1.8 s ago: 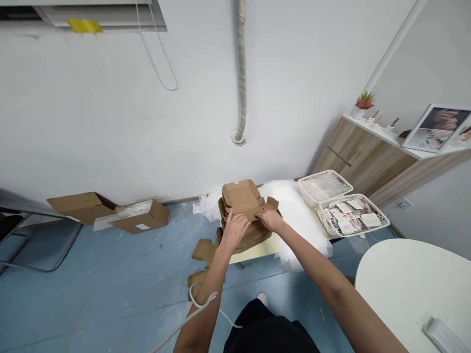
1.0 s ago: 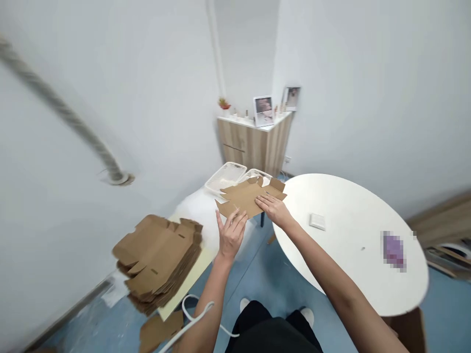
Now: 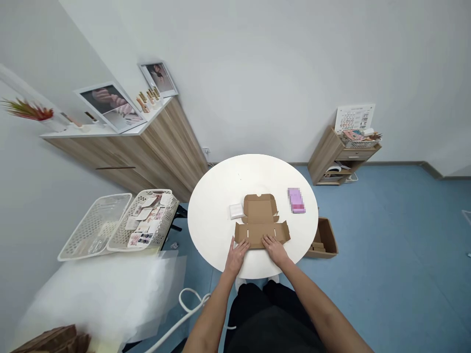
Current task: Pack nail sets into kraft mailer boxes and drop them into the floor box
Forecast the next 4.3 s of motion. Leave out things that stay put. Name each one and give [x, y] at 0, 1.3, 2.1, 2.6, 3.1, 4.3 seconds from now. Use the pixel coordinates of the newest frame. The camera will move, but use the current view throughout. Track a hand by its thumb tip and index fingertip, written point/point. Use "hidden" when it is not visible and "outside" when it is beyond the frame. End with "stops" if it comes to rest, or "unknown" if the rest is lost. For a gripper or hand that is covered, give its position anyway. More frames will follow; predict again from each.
left hand: [242, 249]/[252, 245] [257, 243]/[264, 241] [261, 245]/[260, 225] stops
right hand: [269, 245]/[261, 239] [275, 214]/[275, 210] [272, 222]/[271, 222] [279, 236]/[278, 233] [278, 245]/[274, 240] [270, 231]/[272, 239]

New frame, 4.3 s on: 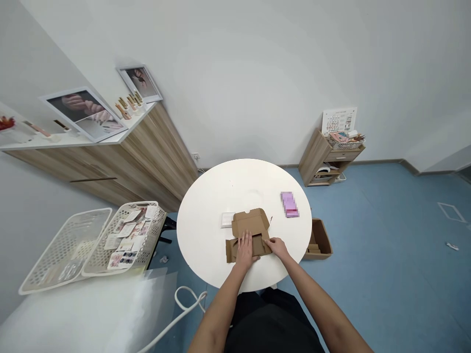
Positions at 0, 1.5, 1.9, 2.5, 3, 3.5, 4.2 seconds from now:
kraft mailer box: [251, 235] [255, 235] [256, 235] [257, 234] [257, 232] [258, 226] [254, 215]
left hand: [258, 257]/[252, 231] [243, 255]/[241, 230] [242, 253]/[243, 242] [246, 246]/[241, 237] [247, 242]/[245, 243] [243, 230]/[242, 231] [228, 219]/[224, 222]
right hand: [265, 239]/[268, 247] [269, 257]/[261, 231] [270, 257]/[261, 231] [269, 257]/[260, 231] [268, 257]/[260, 230] [269, 248]/[262, 222] [263, 236]/[257, 212]

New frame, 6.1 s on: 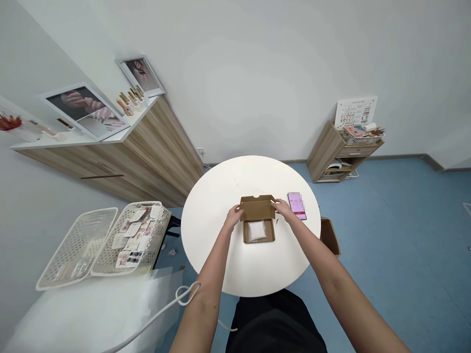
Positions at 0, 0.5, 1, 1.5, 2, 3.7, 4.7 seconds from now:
kraft mailer box: [258, 220] [260, 229] [263, 241] [264, 239] [262, 245] [255, 231] [253, 227]
left hand: [243, 210]/[242, 205] [244, 218]/[246, 212] [245, 240]/[247, 227] [244, 243]/[249, 228] [249, 261]/[249, 244] [242, 223]/[241, 223] [239, 235]/[242, 221]
right hand: [272, 203]/[273, 200] [273, 213]/[272, 210] [281, 234]/[275, 223] [283, 239]/[274, 226] [281, 259]/[274, 240] unknown

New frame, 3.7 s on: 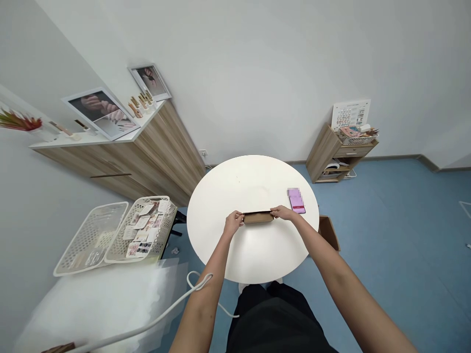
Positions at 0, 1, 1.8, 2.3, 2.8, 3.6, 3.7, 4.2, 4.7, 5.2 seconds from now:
kraft mailer box: [258, 218] [255, 215] [316, 232] [404, 241] [360, 226] [324, 232] [323, 232] [320, 233] [331, 232] hidden
left hand: [245, 213]/[244, 215] [242, 226]/[244, 213] [292, 229]/[298, 222] [362, 242]/[359, 231] [333, 247]/[330, 240] [309, 239]/[308, 232] [308, 239]/[307, 232] [308, 239]/[306, 232] [331, 234]/[333, 231] [305, 258]/[294, 250]

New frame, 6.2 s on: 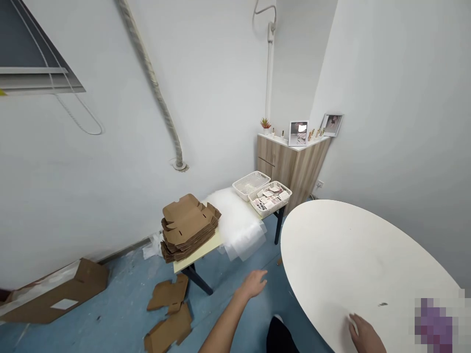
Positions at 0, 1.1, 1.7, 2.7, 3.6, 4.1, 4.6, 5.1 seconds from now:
clear plastic nail case: hidden [245, 185] [241, 178] [342, 226] [340, 256] [336, 256] stops
left hand: [266, 281]/[270, 272] [241, 198]/[242, 191] [241, 181]/[242, 182] [344, 226]/[341, 223] [330, 243]/[328, 243] [314, 224]/[314, 223] [266, 203]/[267, 200] [265, 206]/[265, 200]
right hand: [349, 324]/[343, 319] [241, 186]/[242, 185] [247, 176]/[249, 178] [347, 231]/[344, 225] [358, 266]/[355, 269] [348, 251]/[348, 250] [289, 203]/[289, 201] [274, 191]/[274, 188]

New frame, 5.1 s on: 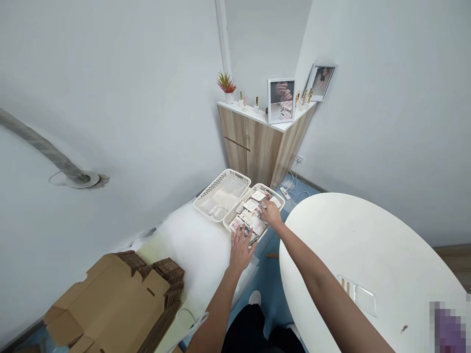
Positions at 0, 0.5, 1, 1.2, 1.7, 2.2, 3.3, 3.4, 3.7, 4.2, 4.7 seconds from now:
clear plastic nail case: [357, 294] [357, 294] [357, 294] [357, 294] [357, 294] [357, 294] [357, 296] [356, 296] [355, 284] stops
card of press-on nails: hidden [264, 197] [278, 210] [308, 229] [347, 280] [350, 283] [356, 289] stops
left hand: [255, 243]/[253, 230] [256, 243]/[253, 230] [264, 240]/[259, 225] [295, 247]/[291, 227] [338, 283]/[344, 269] [337, 284]/[344, 273] [343, 317]/[358, 304] [341, 317]/[357, 305] [341, 307]/[356, 294] [284, 246]/[286, 234] [261, 239]/[259, 229]
right hand: [262, 207]/[261, 200] [261, 205]/[258, 203] [285, 212]/[282, 213] [315, 233]/[312, 234] [379, 290]/[373, 288] [391, 316]/[383, 310] [361, 323]/[353, 300] [359, 325]/[353, 301] [355, 313]/[351, 291] [317, 253]/[313, 240] [262, 211]/[260, 201]

